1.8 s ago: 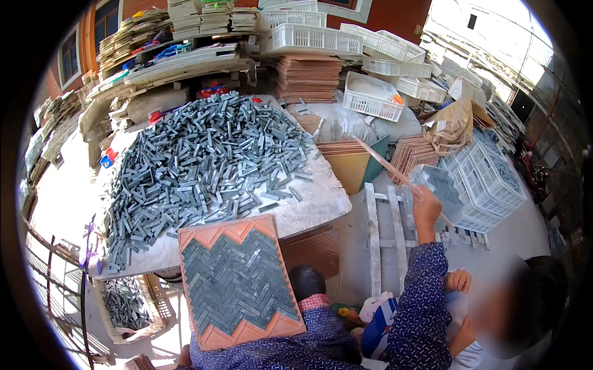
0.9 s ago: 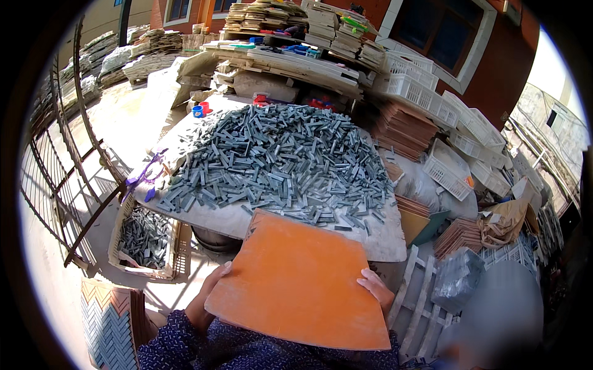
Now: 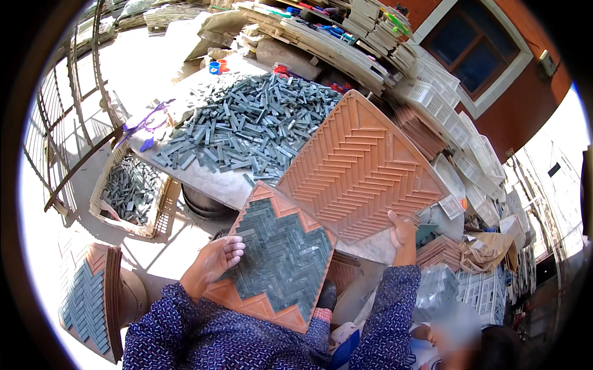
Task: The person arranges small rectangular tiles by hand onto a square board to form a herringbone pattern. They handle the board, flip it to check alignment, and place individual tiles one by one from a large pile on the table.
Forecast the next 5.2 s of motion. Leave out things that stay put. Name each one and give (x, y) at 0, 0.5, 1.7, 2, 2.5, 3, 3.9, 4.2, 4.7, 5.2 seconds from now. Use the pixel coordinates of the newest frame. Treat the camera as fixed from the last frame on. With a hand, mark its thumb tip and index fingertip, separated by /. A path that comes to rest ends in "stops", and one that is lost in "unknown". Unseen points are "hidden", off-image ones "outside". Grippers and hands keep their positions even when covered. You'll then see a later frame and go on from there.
orange herringbone mold board: (363, 169) (301, 254) (273, 261) (272, 262) (272, 264) stops
left hand: (227, 236)/(239, 238) (226, 198)/(259, 220) (222, 248)/(215, 236) (225, 240)/(225, 215) (225, 244)/(226, 223) (234, 227)/(242, 228) (241, 207)/(241, 193) (258, 205)/(262, 192) (246, 212)/(243, 197) (250, 210)/(255, 212)
right hand: (388, 214)/(396, 200) (347, 282)/(347, 269) (320, 287)/(331, 274) (308, 277)/(324, 266) (309, 275)/(327, 262) (316, 270)/(308, 269) (323, 254)/(338, 247) (315, 233)/(325, 224) (321, 244)/(334, 243) (325, 245)/(317, 243)

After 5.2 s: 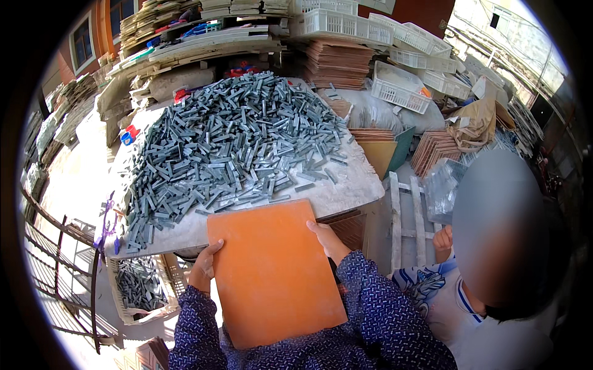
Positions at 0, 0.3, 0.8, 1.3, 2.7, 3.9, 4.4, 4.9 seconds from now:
orange herringbone mold board: (273, 273) (283, 268) (323, 248) (277, 279) (267, 276) hidden hidden hidden
orange herringbone mold board: hidden hidden (308, 256) hidden hidden (261, 265) (269, 272) (265, 262)
left hand: (221, 239)/(229, 236) (232, 240)/(241, 238) (267, 212)/(271, 207) (215, 245)/(229, 245) (215, 260)/(214, 248) (210, 285)/(215, 270) (227, 297)/(233, 285) (218, 280)/(213, 257)
right hand: (307, 221)/(301, 223) (323, 219)/(314, 224) (337, 208)/(324, 214) (313, 221)/(303, 231) (309, 259)/(302, 248) (320, 246)/(310, 238) (316, 269)/(311, 262) (316, 241)/(309, 220)

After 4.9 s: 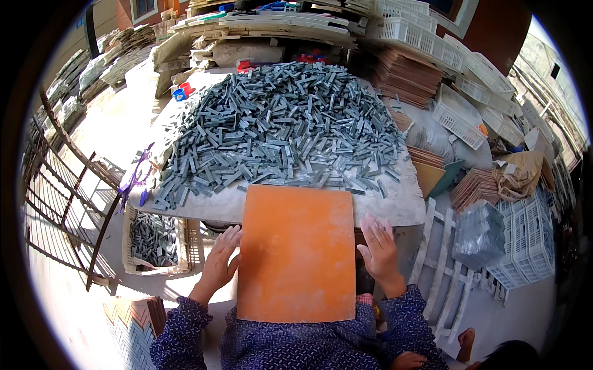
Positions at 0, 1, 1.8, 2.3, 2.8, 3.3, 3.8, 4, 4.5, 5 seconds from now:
orange herringbone mold board: hidden (298, 257) (298, 257) (298, 257) (298, 257) (297, 252) (287, 250) (287, 250) (289, 249) (291, 247)
orange herringbone mold board: (297, 253) (305, 210) (310, 129) (306, 140) stops
left hand: (243, 258)/(246, 235) (175, 198)/(212, 160) (270, 155)/(271, 151) (275, 255)/(262, 217) (275, 292)/(266, 258) (284, 291)/(273, 258) (281, 292)/(268, 259) (252, 284)/(234, 255) (243, 304)/(236, 285) (242, 310)/(237, 293)
right hand: (355, 247)/(355, 226) (434, 197)/(405, 175) (348, 169)/(358, 173) (363, 223)/(371, 208) (359, 267)/(364, 253) (319, 269)/(327, 244) (286, 214)/(280, 204) (285, 208)/(278, 205) (289, 294)/(282, 288) (279, 310)/(271, 305)

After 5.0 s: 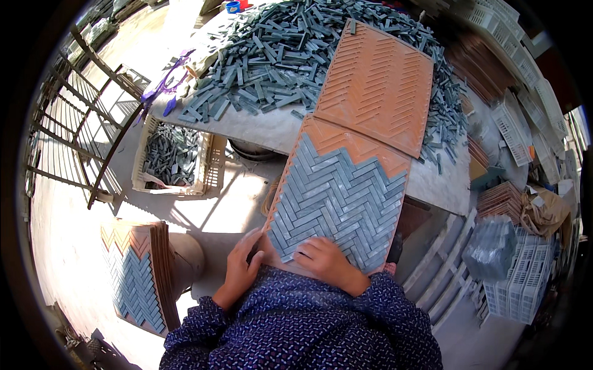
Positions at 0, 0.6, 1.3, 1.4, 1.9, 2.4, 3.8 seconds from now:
left hand: (260, 254)/(259, 234) (270, 264)/(276, 261) (266, 259)/(272, 256) (262, 260)/(268, 256) (270, 260)/(275, 256) (290, 268)/(299, 264) (308, 279)/(324, 265)
right hand: (303, 264)/(297, 256) (376, 179)/(378, 171) (380, 162)/(384, 161) (383, 185)/(384, 183) (341, 260)/(342, 256) (331, 267)/(336, 259) (386, 252)/(386, 251)

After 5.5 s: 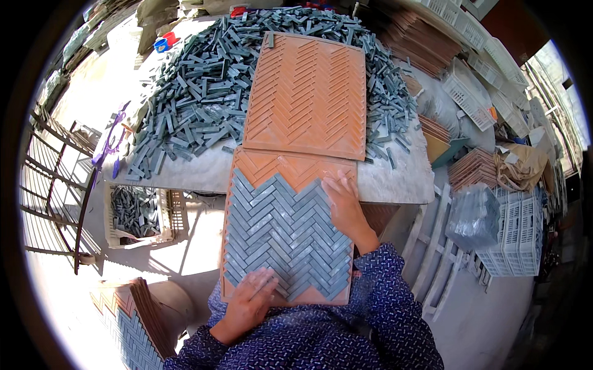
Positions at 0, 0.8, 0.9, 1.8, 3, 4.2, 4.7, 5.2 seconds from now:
left hand: (268, 297)/(275, 281) (293, 218)/(283, 180) (293, 219)/(283, 180) (279, 221)/(270, 182) (270, 236)/(267, 198) (273, 280)/(262, 243) (271, 279)/(256, 244) (257, 251)/(243, 217)
right hand: (332, 197)/(324, 183) (362, 237)/(365, 225) (362, 238)/(365, 225) (348, 241)/(347, 233) (340, 245)/(337, 239) (322, 261)/(353, 229) (325, 259)/(353, 230) (331, 255)/(353, 229)

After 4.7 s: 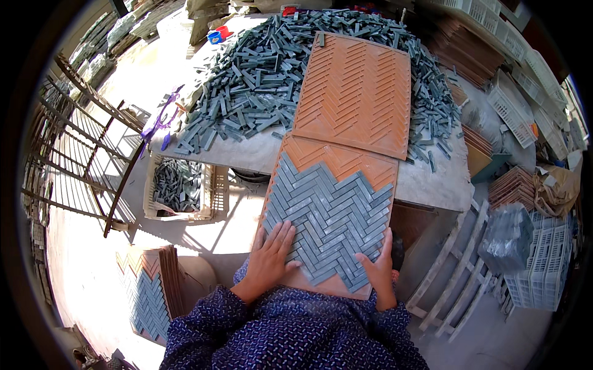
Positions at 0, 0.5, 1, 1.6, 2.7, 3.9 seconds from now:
orange herringbone mold board: (326, 216) (330, 219) (326, 218) (323, 215) (328, 212) (297, 231)
left hand: (300, 265)/(293, 228) (292, 236)/(284, 201) (309, 254)/(310, 219) (359, 217)/(360, 180) (361, 222)/(369, 190) (211, 262)/(235, 245)
right hand: (357, 254)/(388, 229) (363, 250)/(388, 229) (381, 241)/(376, 230) (373, 240)/(358, 240) (368, 240)/(358, 230) (349, 276)/(341, 260)

